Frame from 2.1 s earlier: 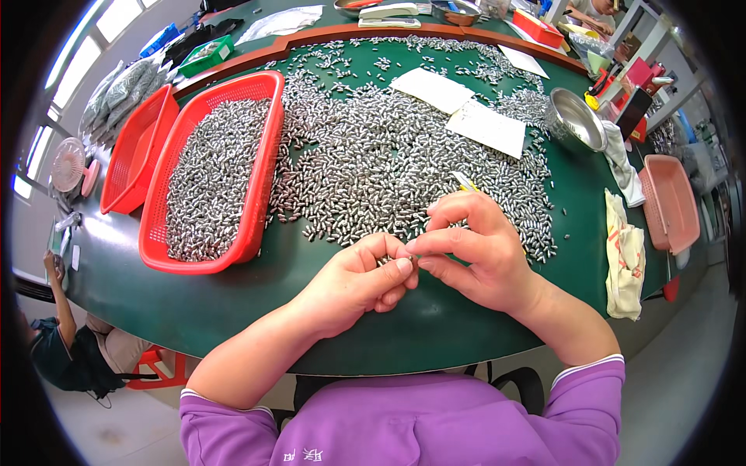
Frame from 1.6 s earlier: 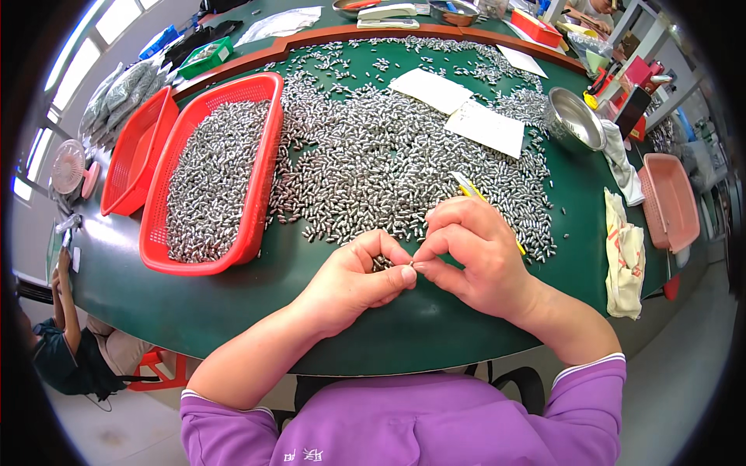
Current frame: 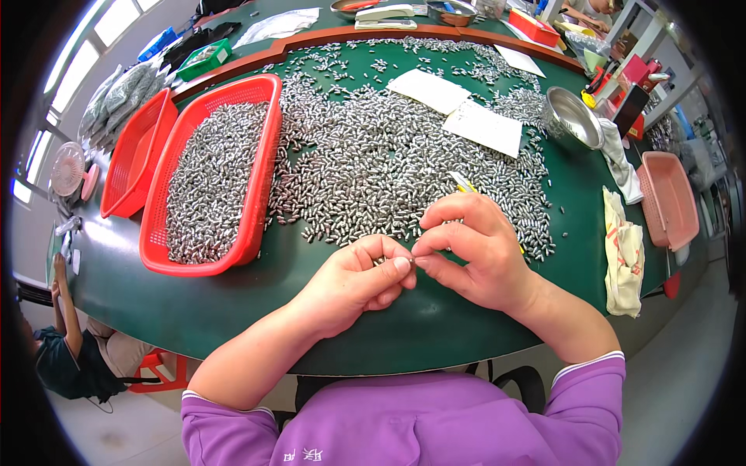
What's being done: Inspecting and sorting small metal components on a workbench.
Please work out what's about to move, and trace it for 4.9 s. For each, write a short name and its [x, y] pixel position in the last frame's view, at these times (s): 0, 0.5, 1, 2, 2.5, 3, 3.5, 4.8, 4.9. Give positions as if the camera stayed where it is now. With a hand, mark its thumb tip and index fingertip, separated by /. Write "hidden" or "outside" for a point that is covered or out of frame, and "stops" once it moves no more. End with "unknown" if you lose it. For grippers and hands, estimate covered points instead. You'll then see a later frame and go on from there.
yellow utility knife: [469, 189] [469, 189] [484, 201] [439, 284] [432, 289] [430, 291] stops
small silver metal piece: [411, 260] [406, 254] [393, 244] [392, 273] [392, 272] hidden hidden [391, 269] [391, 268]
handful of silver metal pieces: [380, 261] [370, 254] [359, 247] [364, 271] [367, 282] hidden hidden [369, 282] [370, 282]
left hand: [403, 258]/[406, 262] [398, 253]/[408, 257] [390, 247]/[386, 246] [385, 279]/[377, 270] [386, 279]/[371, 274] unknown
right hand: [422, 261]/[425, 249] [496, 160]/[498, 142] [478, 204]/[482, 188] [433, 286]/[428, 271] [426, 290]/[421, 274] stops

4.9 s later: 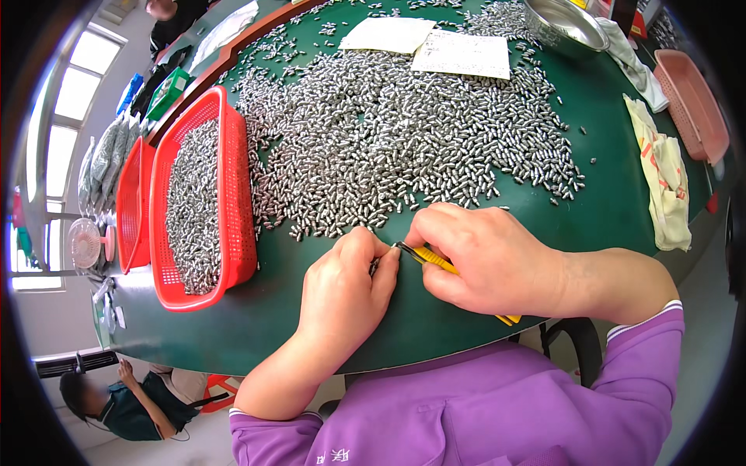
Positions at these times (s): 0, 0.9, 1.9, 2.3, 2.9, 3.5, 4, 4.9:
yellow utility knife: [443, 263] [463, 138] [518, 148] stops
handful of silver metal pieces: [374, 266] [335, 234] [374, 250] [379, 231] [247, 214] [168, 205] hidden hidden
left hand: [394, 256]/[375, 258] [357, 225]/[356, 228] [377, 215]/[394, 220] [406, 227]/[408, 227] [379, 191]/[389, 217] [152, 189]/[159, 176] [288, 215]/[282, 188] [329, 218]/[328, 198]
right hand: [433, 266]/[425, 247] [458, 149]/[443, 123] [424, 234]/[403, 225] [421, 234]/[381, 230] [409, 209]/[403, 195] [428, 154]/[417, 143] [471, 207]/[456, 206] [494, 271]/[461, 253]

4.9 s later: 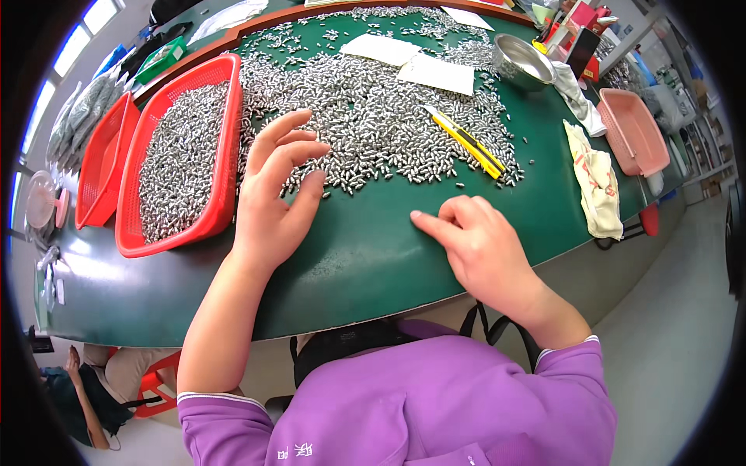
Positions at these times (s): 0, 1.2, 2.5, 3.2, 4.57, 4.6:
small silver metal piece: hidden hidden [378, 222] [362, 220] [354, 218] [354, 219]
left hand: [316, 176]/[324, 154] [350, 228]/[361, 150] [367, 235]/[370, 237] [358, 220]/[366, 226] [352, 219]/[360, 217] [353, 221]/[360, 216]
right hand: [449, 240]/[422, 221] [405, 171]/[377, 162] [383, 228]/[385, 212] [386, 210]/[380, 196] [403, 203]/[404, 195] [404, 204]/[404, 195]

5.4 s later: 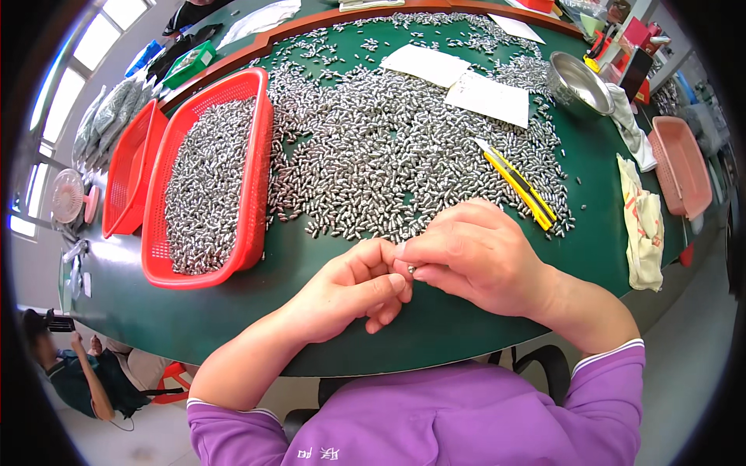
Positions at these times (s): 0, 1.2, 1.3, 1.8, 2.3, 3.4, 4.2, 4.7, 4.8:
small silver metal piece: [411, 269] [393, 262] [394, 265] [390, 262] hidden hidden hidden hidden hidden
left hand: [398, 277]/[405, 272] [386, 259]/[392, 264] [390, 265]/[394, 262] [393, 268]/[408, 256] [377, 251]/[398, 236] [384, 268]/[384, 265] [391, 265]/[396, 268] [389, 259]/[398, 265] [388, 257]/[399, 263]
right hand: [418, 274]/[409, 260] [427, 259]/[419, 249] [425, 257]/[417, 247] [434, 253]/[406, 242] [452, 216]/[431, 185] [404, 275]/[408, 261] [411, 274]/[412, 261] [420, 263]/[414, 251] [419, 265]/[412, 255]

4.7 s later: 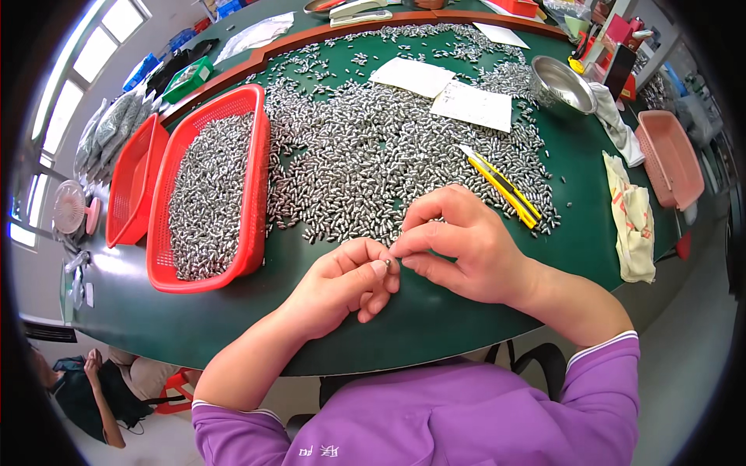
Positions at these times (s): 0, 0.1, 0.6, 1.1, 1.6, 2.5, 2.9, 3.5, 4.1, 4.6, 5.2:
small silver metal piece: hidden hidden hidden hidden hidden [389, 264] [385, 259] [374, 259] hidden hidden hidden
left hand: [381, 260]/[391, 266] [380, 258]/[391, 264] [381, 258]/[390, 264] [375, 260]/[385, 253] [372, 268]/[376, 261] [381, 264]/[383, 264] [375, 255]/[388, 260] [369, 263]/[378, 250] [367, 266]/[373, 258] [375, 267]/[382, 264] [389, 268]/[395, 270]
right hand: [411, 263]/[404, 251] [410, 265]/[402, 255] [420, 243]/[417, 233] [424, 257]/[427, 244] [405, 262]/[403, 249] [405, 266]/[392, 250] [409, 264]/[396, 256] [421, 252]/[422, 244] [399, 261]/[402, 248] [401, 270]/[386, 244] [407, 268]/[385, 249]

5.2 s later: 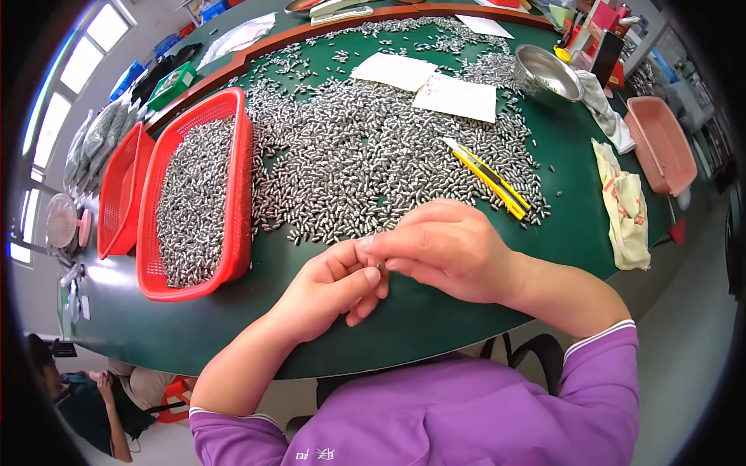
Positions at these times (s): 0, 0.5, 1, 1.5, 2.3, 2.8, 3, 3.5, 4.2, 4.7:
small silver metal piece: [380, 266] [375, 262] [367, 258] hidden hidden hidden hidden hidden hidden hidden
left hand: [374, 267]/[382, 269] [368, 260]/[380, 265] [361, 258]/[376, 258] [368, 263]/[380, 259] [378, 269]/[383, 267] [370, 259]/[381, 266] [369, 257]/[378, 261] [366, 254]/[379, 263] [351, 250]/[363, 236] [363, 258]/[371, 251]
right hand: [393, 265]/[368, 248] [399, 258]/[385, 253] [405, 253]/[397, 244] [400, 256]/[399, 245] [390, 268]/[373, 238] [392, 265]/[384, 250] [393, 266]/[385, 252] [396, 259]/[387, 249] [403, 255]/[395, 246] [399, 254]/[397, 241]

